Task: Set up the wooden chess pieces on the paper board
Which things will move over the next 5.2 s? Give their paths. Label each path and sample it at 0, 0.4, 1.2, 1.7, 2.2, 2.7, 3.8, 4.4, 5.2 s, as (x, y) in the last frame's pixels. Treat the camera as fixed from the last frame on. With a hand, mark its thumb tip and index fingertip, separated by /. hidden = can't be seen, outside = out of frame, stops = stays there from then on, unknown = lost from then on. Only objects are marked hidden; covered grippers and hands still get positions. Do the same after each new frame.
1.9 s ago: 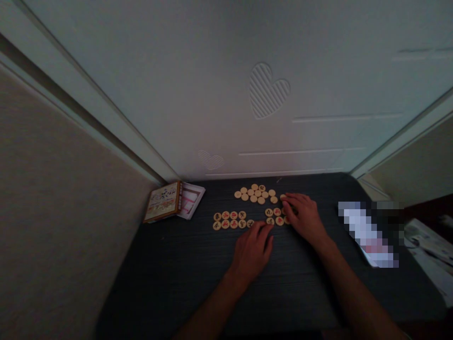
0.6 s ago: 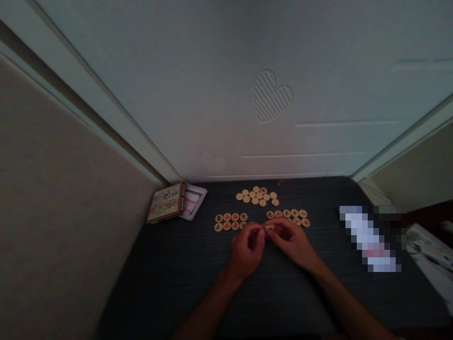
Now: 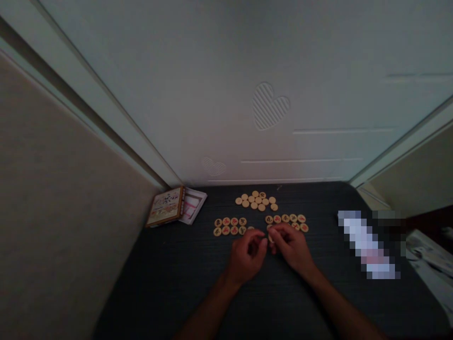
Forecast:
round wooden chess piece: (270, 239) (270, 239) (267, 234) (263, 231) (264, 235) (267, 223) (249, 221) stops
round wooden chess piece: (272, 200) (272, 200) (272, 200) (272, 200) (272, 200) (272, 200) (272, 200) (272, 201) (271, 230)
left hand: (265, 242)/(264, 237) (267, 243)/(267, 237) (263, 236)/(266, 230) (265, 233)/(260, 232) (261, 232)/(259, 234) (241, 225)/(243, 227) (238, 224)/(242, 228) (240, 225)/(245, 228) (261, 237)/(259, 227)
right hand: (270, 232)/(268, 236) (272, 232)/(266, 236) (269, 237)/(267, 232) (271, 237)/(268, 233) (265, 241)/(263, 230) (270, 231)/(266, 217) (255, 222)/(248, 220) (272, 200)/(270, 196) (274, 232)/(269, 225)

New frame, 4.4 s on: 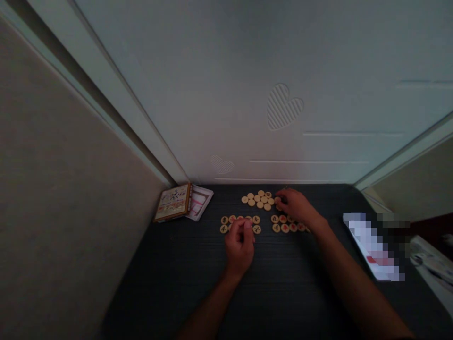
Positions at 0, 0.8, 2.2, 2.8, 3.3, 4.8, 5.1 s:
round wooden chess piece: (277, 200) (279, 228) (267, 233) (276, 229) (268, 216) (266, 219) (266, 219)
left hand: (249, 223)/(252, 226) (268, 235)/(266, 225) (272, 236)/(273, 239) (266, 234)/(270, 235) (255, 227)/(260, 233) (260, 229)/(264, 240) (260, 229)/(265, 238)
right hand: (278, 200)/(276, 196) (282, 231)/(276, 224) (273, 243)/(269, 228) (278, 237)/(275, 223) (269, 221)/(266, 211) (278, 207)/(278, 204) (282, 216)/(278, 209)

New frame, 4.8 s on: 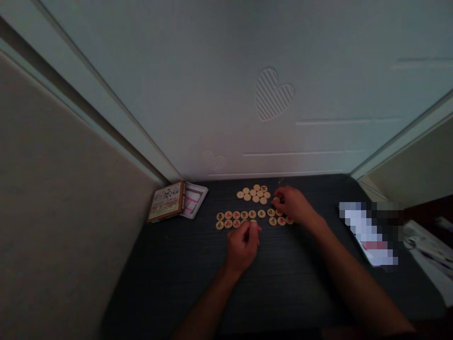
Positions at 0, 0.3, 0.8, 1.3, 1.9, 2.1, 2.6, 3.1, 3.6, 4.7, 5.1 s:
round wooden chess piece: (276, 200) (277, 205) (277, 231) (270, 234) (268, 234) (269, 236) (272, 238) (272, 236) (265, 238) (263, 224) (263, 223)
left hand: (255, 224)/(260, 234) (256, 224)/(260, 232) (266, 232)/(266, 234) (274, 238)/(271, 234) (272, 236)/(270, 240) (273, 237)/(267, 247) (269, 232)/(269, 246) (271, 235)/(271, 245) (254, 224)/(253, 236) (261, 240)/(266, 228) (260, 242)/(267, 227)
right hand: (274, 200)/(274, 198) (277, 210)/(273, 202) (277, 235)/(275, 226) (277, 238)/(270, 232) (273, 245)/(268, 228) (272, 246)/(267, 229) (272, 245)/(266, 229) (274, 244)/(267, 226) (269, 246)/(261, 231) (283, 235)/(276, 237) (284, 233)/(277, 235)

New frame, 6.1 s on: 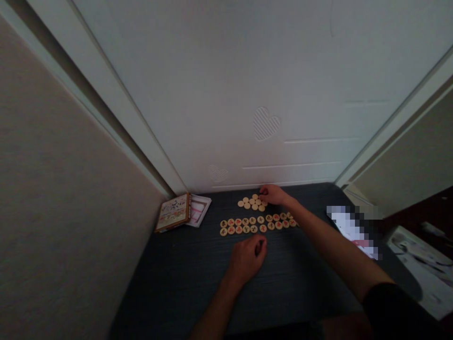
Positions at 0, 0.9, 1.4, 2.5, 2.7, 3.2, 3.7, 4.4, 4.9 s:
round wooden chess piece: (262, 193) (267, 194) (267, 194) (271, 240) (269, 240) (268, 244) (231, 246) (223, 241) (224, 241)
left hand: (263, 245)/(267, 245) (264, 244)/(267, 244) (263, 241)/(264, 230) (269, 244)/(269, 242) (269, 244)/(269, 244) (269, 243)/(268, 244) (234, 247)/(237, 245) (226, 244)/(220, 239) (226, 246)/(221, 240)
right hand: (258, 196)/(258, 191) (265, 198)/(264, 195) (270, 199)/(264, 197) (273, 243)/(269, 239) (273, 244)/(269, 239) (270, 251)/(266, 238) (271, 249)/(266, 241) (272, 250)/(266, 246) (275, 245)/(269, 241)

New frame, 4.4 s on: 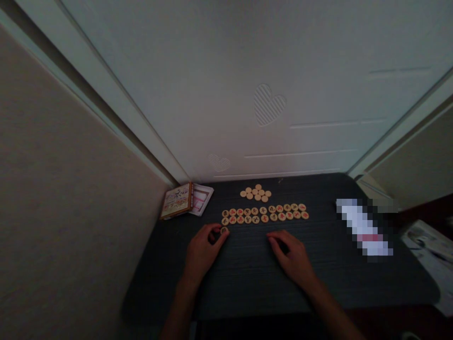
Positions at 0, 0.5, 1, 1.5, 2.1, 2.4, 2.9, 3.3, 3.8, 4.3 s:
round wooden chess piece: (268, 194) (268, 194) (268, 193) (271, 191) (267, 249) (265, 248) (264, 247) (264, 249) (267, 249) (267, 233)
left hand: (226, 233)/(221, 229) (227, 235)/(222, 229) (226, 237)/(224, 242) (225, 237)/(223, 242) (262, 249)/(264, 244) (263, 250)/(264, 246) (263, 250)/(264, 248) (267, 256)/(265, 246) (262, 250)/(262, 246) (260, 249)/(262, 246)
right hand: (273, 242)/(267, 238) (276, 237)/(270, 233) (271, 196)/(264, 192) (273, 195)/(269, 192) (268, 255)/(263, 247) (267, 257)/(260, 243) (267, 254)/(260, 244) (269, 250)/(264, 245) (266, 253)/(263, 245) (270, 233)/(265, 227)

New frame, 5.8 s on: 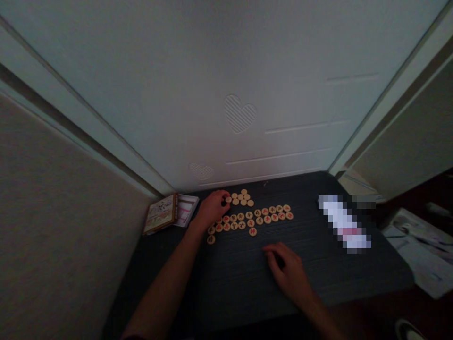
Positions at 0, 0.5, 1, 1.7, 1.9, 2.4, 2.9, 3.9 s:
round wooden chess piece: (229, 199) (245, 247) (252, 250) (250, 248) (251, 248) (248, 250) (222, 242) (221, 240)
left hand: (232, 194)/(229, 187) (246, 252)/(252, 243) (253, 252)/(257, 245) (251, 252)/(255, 244) (252, 253)/(255, 243) (250, 252)/(252, 247) (226, 245)/(227, 239) (221, 249)/(225, 239)
right hand: (271, 255)/(263, 252) (269, 254)/(262, 252) (258, 258)/(253, 250) (255, 260)/(250, 247) (256, 258)/(251, 246) (257, 259)/(252, 249) (258, 258)/(252, 255) (258, 259)/(252, 257)

